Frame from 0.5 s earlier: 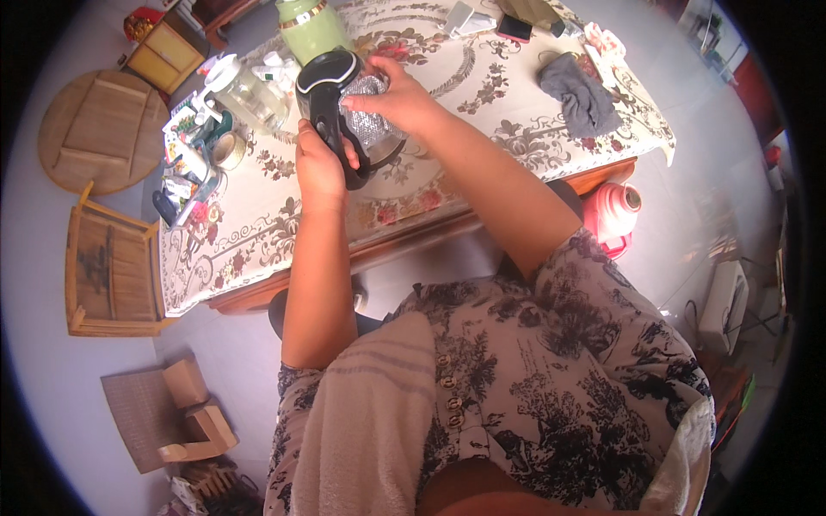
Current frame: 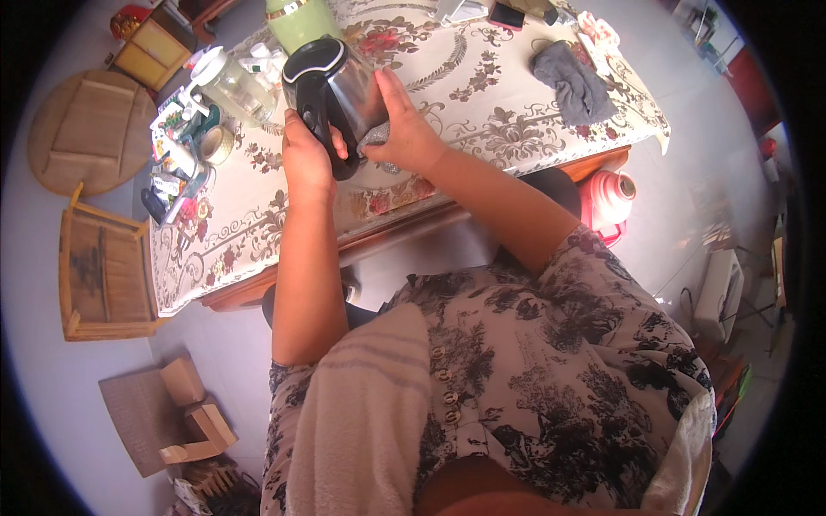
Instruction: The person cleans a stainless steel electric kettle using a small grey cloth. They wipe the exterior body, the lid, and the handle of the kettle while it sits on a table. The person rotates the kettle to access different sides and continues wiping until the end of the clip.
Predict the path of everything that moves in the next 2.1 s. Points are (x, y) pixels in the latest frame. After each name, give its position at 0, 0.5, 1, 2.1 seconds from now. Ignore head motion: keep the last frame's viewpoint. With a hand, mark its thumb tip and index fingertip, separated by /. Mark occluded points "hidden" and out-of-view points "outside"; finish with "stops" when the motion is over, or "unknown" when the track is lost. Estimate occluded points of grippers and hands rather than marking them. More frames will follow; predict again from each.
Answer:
stainless steel electric kettle: (332, 101) (337, 103) (337, 102) (351, 104)
small silvery grey cloth: (376, 134) (375, 133) (381, 136) (394, 98)
left hand: (290, 112)/(328, 124) (292, 109)/(328, 123) (290, 114)/(326, 126) (302, 69)/(295, 85)
right hand: (367, 149)/(382, 71) (362, 147)/(385, 72) (371, 152)/(395, 87) (391, 101)/(387, 84)

